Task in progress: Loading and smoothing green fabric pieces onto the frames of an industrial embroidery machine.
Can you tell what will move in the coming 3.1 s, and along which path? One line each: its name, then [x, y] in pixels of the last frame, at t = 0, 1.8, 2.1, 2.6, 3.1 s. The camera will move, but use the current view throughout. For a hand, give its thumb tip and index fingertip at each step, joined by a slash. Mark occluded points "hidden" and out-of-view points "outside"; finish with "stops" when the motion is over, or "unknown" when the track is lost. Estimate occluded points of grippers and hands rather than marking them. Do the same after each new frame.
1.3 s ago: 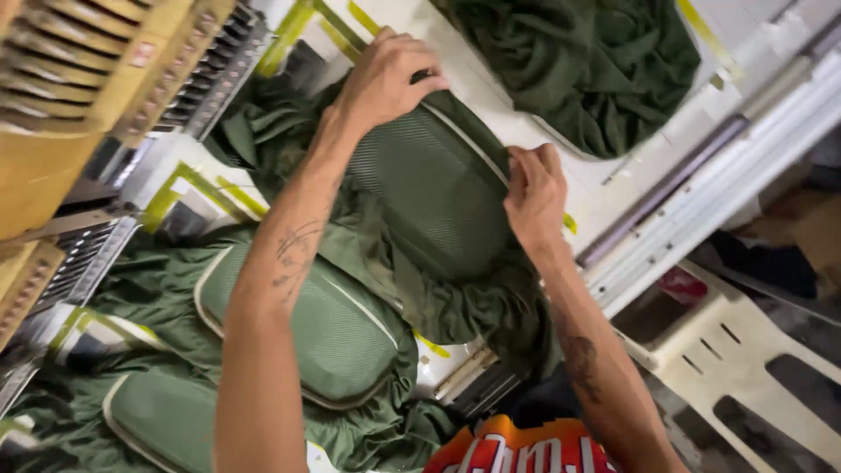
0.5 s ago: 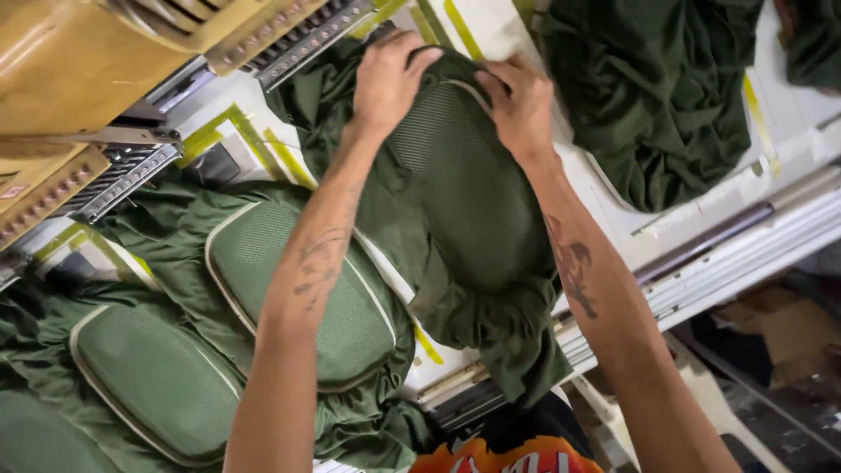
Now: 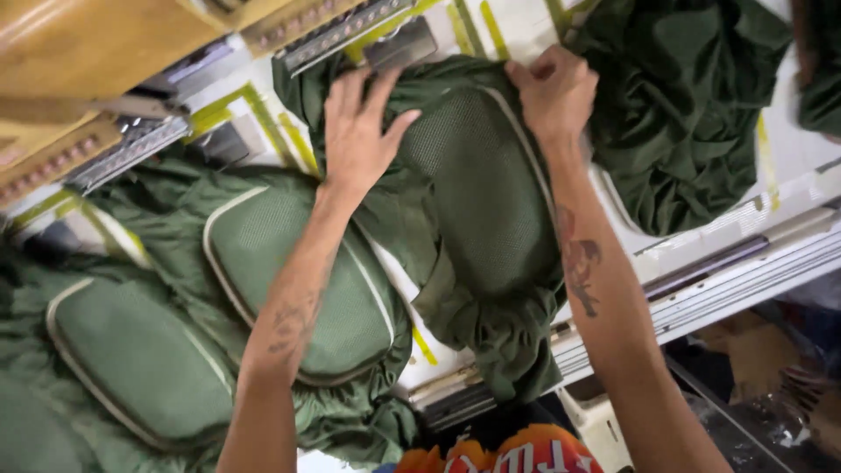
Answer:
dark green shirt: [473, 210] [462, 206] [454, 214] [476, 216] [480, 229]
right hand: [514, 63]/[535, 85] [326, 117]/[335, 61] [478, 185]/[456, 159] [586, 268]/[572, 278] [605, 271]/[589, 275]

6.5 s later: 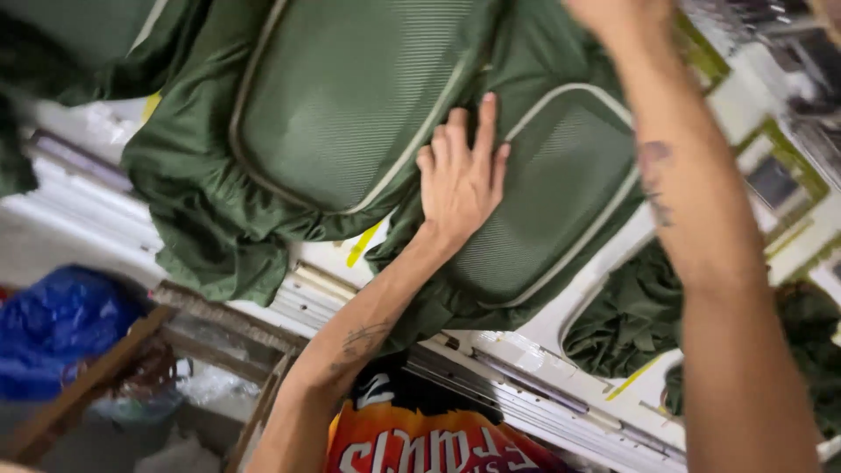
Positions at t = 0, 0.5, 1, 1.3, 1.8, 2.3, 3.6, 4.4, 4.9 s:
dark green shirt: [545, 191] [514, 216] [501, 217] [521, 199] [508, 192] [500, 194] [511, 209] stops
dark green shirt: [628, 313] [628, 313] [628, 313] [628, 313] [628, 313] [628, 313] [698, 312] [742, 335] [713, 312]

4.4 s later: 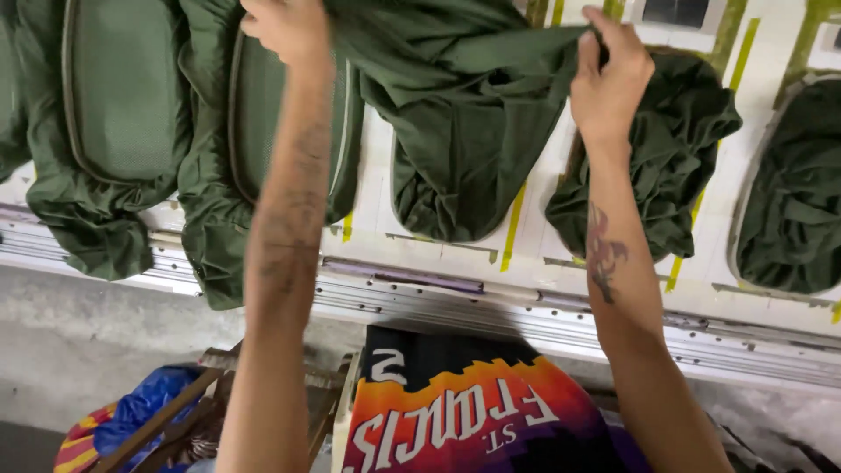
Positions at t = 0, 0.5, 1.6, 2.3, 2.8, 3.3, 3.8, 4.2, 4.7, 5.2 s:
dark green shirt: [460, 105] [451, 107] [422, 181] [429, 176] [438, 162] [430, 155] [428, 150] [436, 152] [429, 149] [444, 154]
right hand: [587, 39]/[588, 15] [476, 138]/[456, 111] [404, 349]/[389, 342] outside outside [433, 153]/[480, 105] [487, 208]/[495, 209] [483, 240]/[492, 236] [466, 204]/[507, 201] [505, 214]/[514, 191]

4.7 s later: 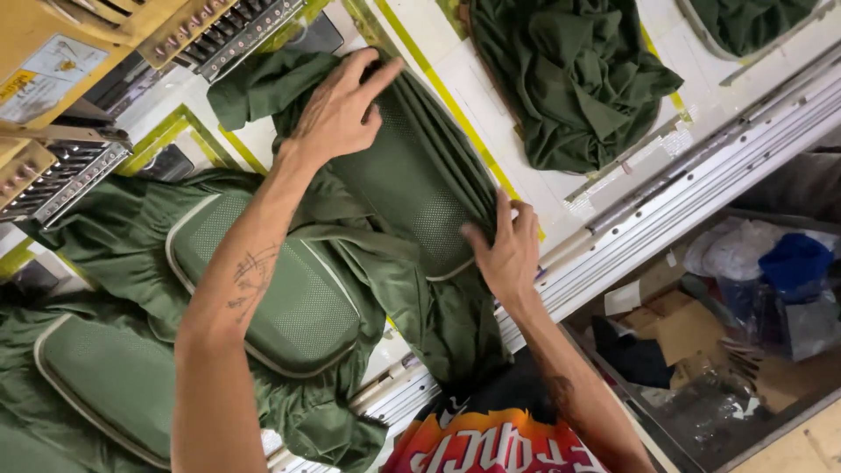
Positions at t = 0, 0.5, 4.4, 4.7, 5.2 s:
dark green shirt: [401, 204] [417, 194] [365, 173] [367, 171] [402, 183]
right hand: [474, 222]/[504, 190] [512, 201]/[503, 177] [326, 52]/[343, 61] [337, 33]/[351, 37] [422, 53]/[423, 54]

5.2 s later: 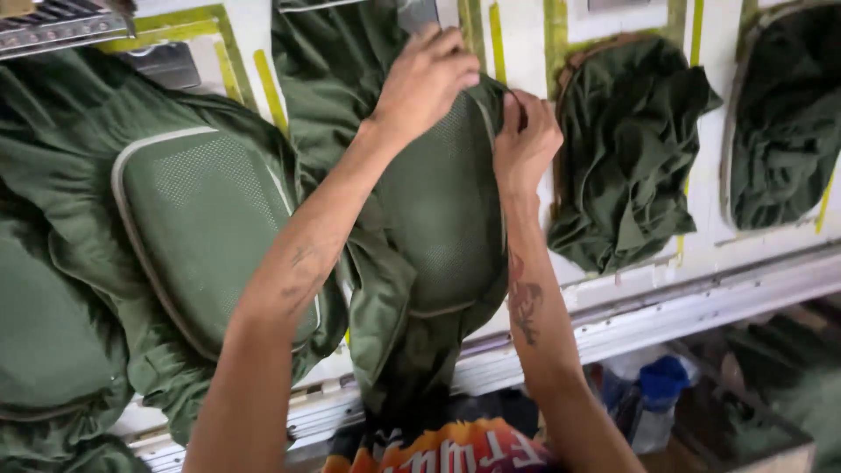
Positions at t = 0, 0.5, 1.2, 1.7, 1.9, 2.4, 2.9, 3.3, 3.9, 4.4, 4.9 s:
dark green shirt: [427, 210] [420, 226] [415, 215] [412, 205] [408, 206] [424, 199] [423, 217] [416, 216] [412, 221] [425, 237] [446, 246]
left hand: [480, 73]/[470, 69] [484, 102]/[478, 58] [336, 316]/[335, 323] [352, 308]/[353, 328] [352, 309]/[352, 325] [337, 305]/[338, 324] [451, 359]/[364, 350] [512, 359]/[490, 320] [405, 343]/[363, 322] [395, 327]/[357, 310] [587, 310]/[586, 299]
right hand: [513, 96]/[511, 96] [475, 134]/[486, 97] [279, 148]/[278, 135] unknown

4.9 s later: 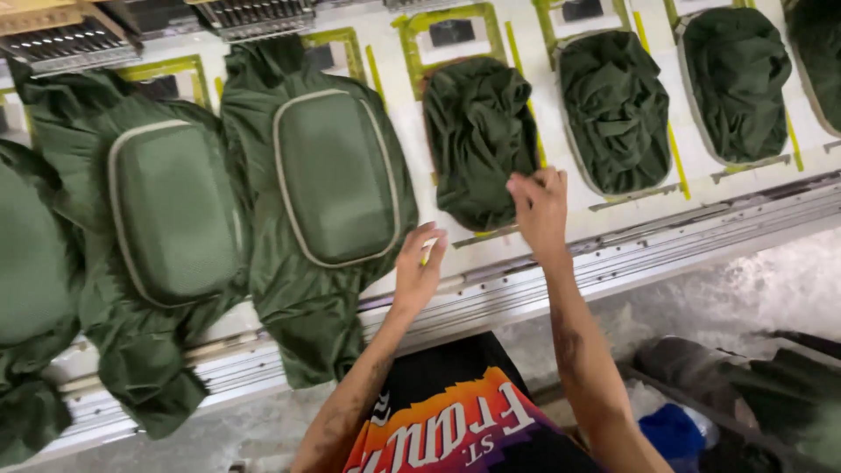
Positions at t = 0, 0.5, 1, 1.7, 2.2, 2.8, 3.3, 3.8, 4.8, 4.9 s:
dark green shirt: [482, 142] [466, 173] [467, 173] [460, 174] [444, 167] [447, 162] [451, 169] [464, 170] [459, 167] [458, 172]
left hand: [444, 240]/[444, 234] [438, 237]/[433, 234] [514, 235]/[475, 206] [406, 270]/[406, 265] [487, 241]/[475, 220] [454, 303]/[453, 284] [495, 218]/[479, 195] [454, 228]/[449, 240] [437, 92]/[414, 63] [432, 93]/[405, 66]
right hand: [507, 184]/[510, 180] [516, 182]/[510, 155] [482, 75]/[500, 85] [492, 110]/[496, 115] [459, 151]/[470, 103] [517, 219]/[499, 202] [524, 208]/[520, 197] [425, 117]/[425, 114] [515, 169]/[526, 140] [530, 163]/[538, 170]

